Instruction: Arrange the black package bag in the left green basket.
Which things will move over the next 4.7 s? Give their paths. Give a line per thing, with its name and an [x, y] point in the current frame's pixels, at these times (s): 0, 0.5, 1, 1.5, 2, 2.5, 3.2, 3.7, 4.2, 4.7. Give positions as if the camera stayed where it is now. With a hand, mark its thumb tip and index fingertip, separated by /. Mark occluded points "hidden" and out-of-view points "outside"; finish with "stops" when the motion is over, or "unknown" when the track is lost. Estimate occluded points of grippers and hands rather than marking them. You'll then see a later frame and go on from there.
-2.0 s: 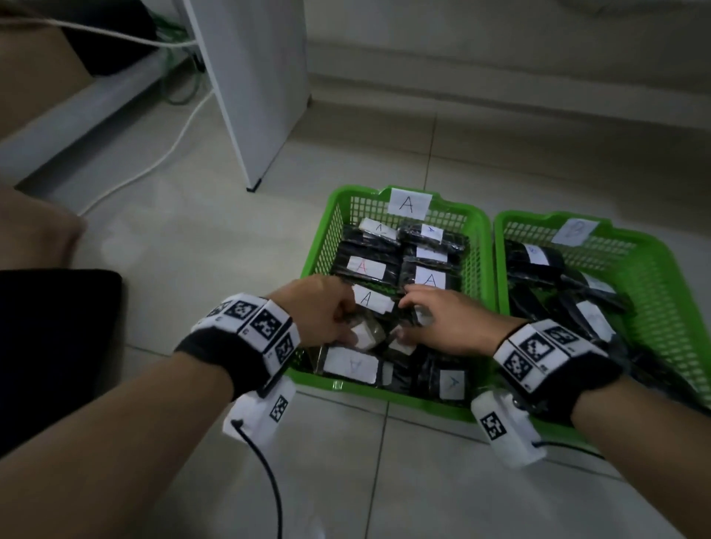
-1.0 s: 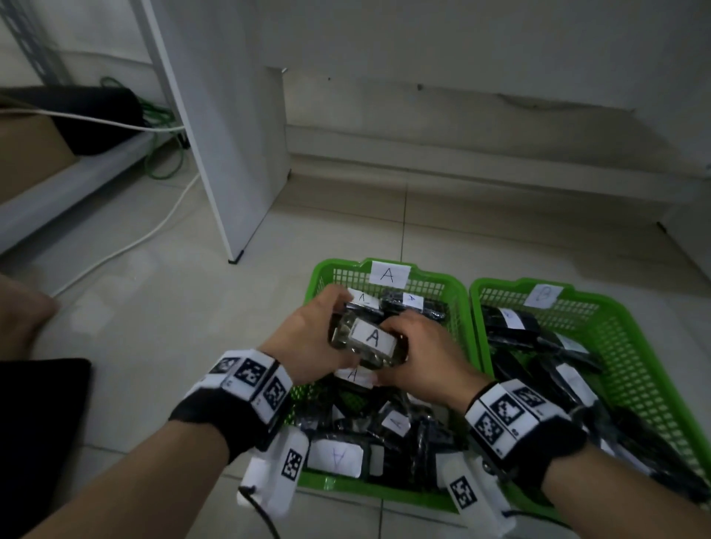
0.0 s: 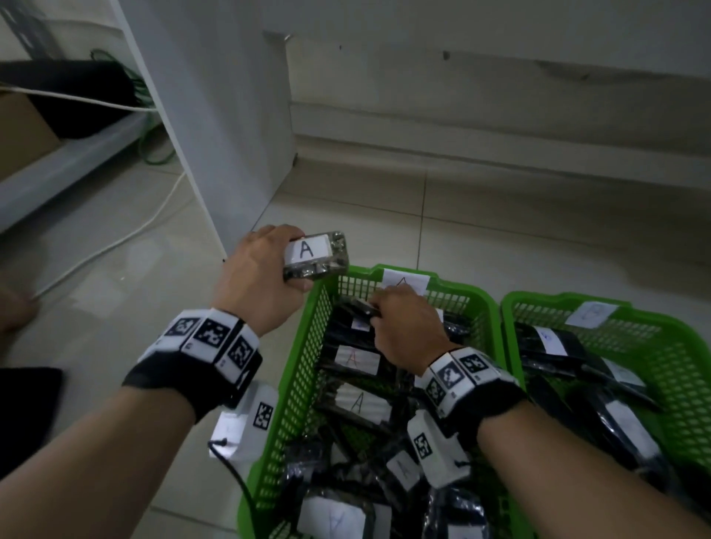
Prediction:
clear-wrapped dark package with A label: [315, 255] [369, 295] [376, 313] [379, 313] [361, 316] stops
shiny dark package with A label: [359, 308] [449, 269] [414, 305] [410, 316] [438, 326] [418, 399] [344, 354] [346, 361] [418, 414] [411, 416]
left hand: [308, 283]/[306, 240] [351, 307]/[362, 278] [348, 316]/[362, 293] [357, 336]/[365, 317] [363, 377]/[375, 384] [383, 430]/[389, 362] [327, 381]/[326, 341] [329, 386]/[330, 347] [404, 442]/[388, 429] [404, 441]/[386, 432]
right hand: [374, 322]/[372, 320] [426, 266]/[449, 308] [435, 328]/[430, 304] [424, 339]/[428, 327] [432, 351]/[450, 343] [420, 403]/[427, 404] [375, 429]/[364, 412] [350, 451]/[360, 442] [457, 405]/[440, 401] [468, 439]/[428, 400]

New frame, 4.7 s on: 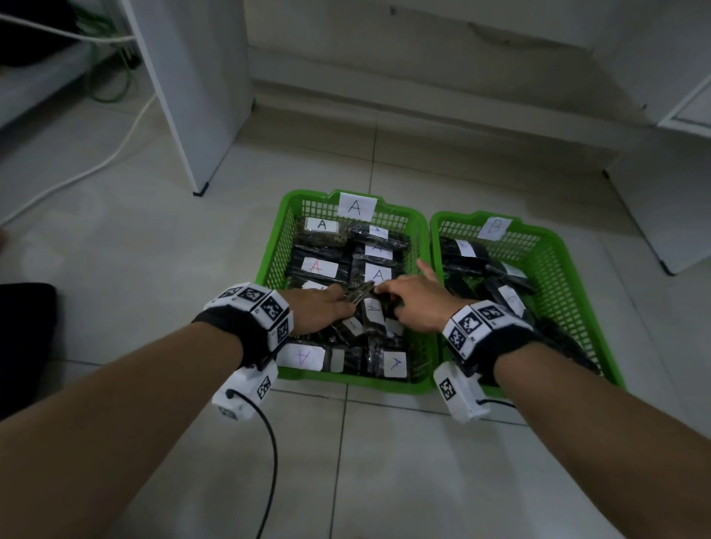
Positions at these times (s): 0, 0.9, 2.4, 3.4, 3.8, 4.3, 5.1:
shiny dark package with A label: [361, 293] [299, 233] [318, 243] [324, 276] [327, 261] [279, 200] [302, 202]
left hand: [356, 303]/[343, 306] [299, 244]/[292, 257] [308, 259]/[304, 259] [318, 284]/[309, 268] [304, 258]/[317, 243] [267, 220]/[263, 206] [287, 217]/[289, 224]
right hand: [401, 309]/[374, 289] [332, 312]/[349, 295] [363, 279]/[359, 271] [364, 311]/[383, 308] [372, 275]/[385, 277] [324, 258]/[321, 248] [344, 262]/[339, 239]

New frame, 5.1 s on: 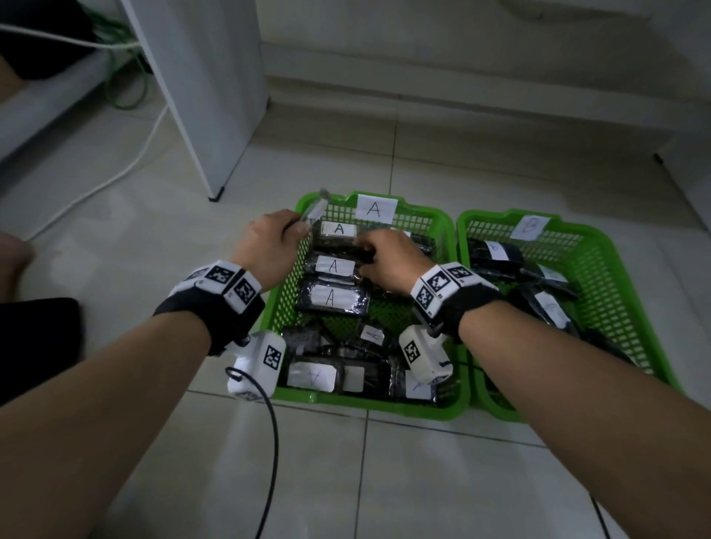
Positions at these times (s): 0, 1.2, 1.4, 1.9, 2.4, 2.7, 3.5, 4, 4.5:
shiny dark package with A label: [315, 210] [341, 270] stops
long dark package with A label: [411, 341] [411, 341] [411, 341] [411, 341] [414, 348] [416, 351] [434, 277] [389, 269] [337, 249]
small black package with A label: [372, 336] [372, 336] [372, 336] [372, 336] [373, 335] [376, 328] [319, 251] [308, 252] [282, 226]
left hand: [301, 225]/[303, 231] [321, 299]/[338, 308] [320, 293]/[350, 285] [339, 295]/[350, 278] [373, 340]/[358, 323] [375, 336]/[368, 307] [311, 256]/[319, 232] [299, 257]/[310, 232] [277, 233]/[275, 204]
right hand: [363, 270]/[357, 245] [411, 271]/[419, 253] [416, 271]/[416, 261] [415, 278]/[414, 266] [419, 338]/[405, 322] [404, 330]/[402, 305] [414, 241]/[409, 258] [389, 295]/[393, 258] [342, 266]/[346, 244]

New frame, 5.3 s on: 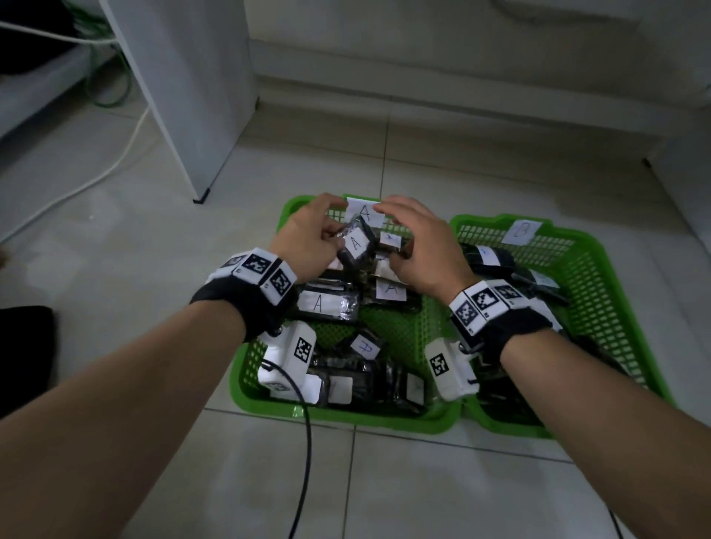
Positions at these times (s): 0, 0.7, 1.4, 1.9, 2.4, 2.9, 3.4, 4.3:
long dark package with A label: [343, 262] [358, 270] [348, 262] [346, 263] [358, 263] [335, 258] stops
small black package with A label: [355, 241] [402, 255] [389, 265] [387, 266] [393, 266] [394, 331] [373, 312] [364, 313]
left hand: [343, 241]/[350, 205] [339, 278]/[358, 265] [313, 272]/[332, 249] [322, 279]/[334, 248] [340, 266]/[356, 248] [339, 247]/[334, 253] [328, 240]/[331, 243] [298, 237]/[313, 235]
right hand: [388, 261]/[375, 211] [392, 286]/[413, 257] [413, 272]/[403, 262] [403, 283]/[397, 264] [413, 264]/[410, 267] [400, 348]/[409, 344] [387, 339]/[392, 327] [366, 346]/[386, 318]

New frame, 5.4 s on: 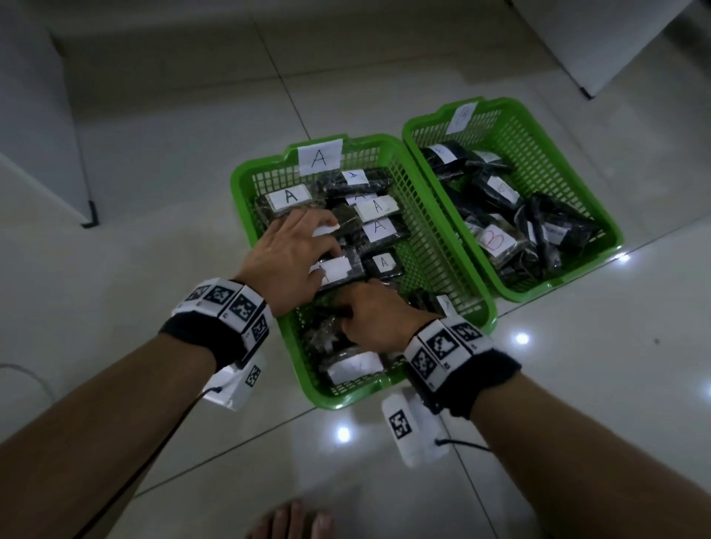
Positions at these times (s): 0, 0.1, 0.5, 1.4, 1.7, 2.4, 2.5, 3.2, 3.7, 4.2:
black package with red A label: [333, 311] [337, 304] [352, 272] [352, 216] [332, 241] [300, 194] stops
square dark package with blue A label: [325, 337] [325, 337] [325, 337] [325, 337] [325, 337] [325, 337] [319, 301] [321, 275] [350, 248] [387, 239]
left hand: [321, 272]/[335, 258] [317, 267]/[334, 258] [325, 256]/[333, 255] [321, 217]/[317, 218] [334, 266]/[332, 218] [298, 212]/[294, 195] [309, 233]/[299, 204] [307, 245]/[305, 220] [310, 223]/[330, 215] [313, 234]/[319, 205]
right hand: [332, 327]/[337, 320] [334, 321]/[338, 314] [355, 295]/[362, 282] [380, 233]/[382, 223] [359, 248]/[355, 247] [332, 276]/[326, 249] [338, 285]/[337, 275] [347, 284]/[345, 272] [363, 268]/[376, 245] [401, 230]/[414, 212]

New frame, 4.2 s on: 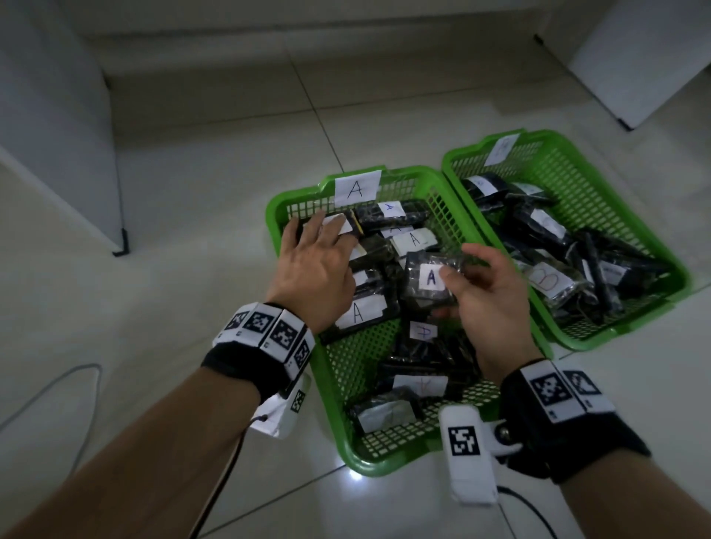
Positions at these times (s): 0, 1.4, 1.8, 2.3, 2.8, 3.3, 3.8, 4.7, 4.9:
small black package with A label: hidden [419, 294] [427, 290] [441, 257] [408, 235] [439, 200] [482, 256] [440, 248] [453, 254]
square dark package with blue A label: [431, 277] [409, 239] [409, 239] [409, 239] [409, 239] [409, 239] [409, 239] [409, 239] hidden
left hand: [348, 269]/[355, 238] [348, 286]/[353, 256] [348, 285]/[353, 256] [345, 288]/[352, 258] [342, 286]/[353, 259] [350, 278]/[351, 254] [368, 271]/[368, 256] [386, 191]/[384, 184] [420, 261]/[430, 258]
right hand: [445, 267]/[459, 248] [404, 312]/[424, 299] [417, 310]/[433, 294] [428, 275]/[456, 256] [398, 246]/[417, 225] [421, 217]/[442, 205] [465, 267]/[495, 258] [422, 256]/[452, 250] [436, 271]/[466, 254]

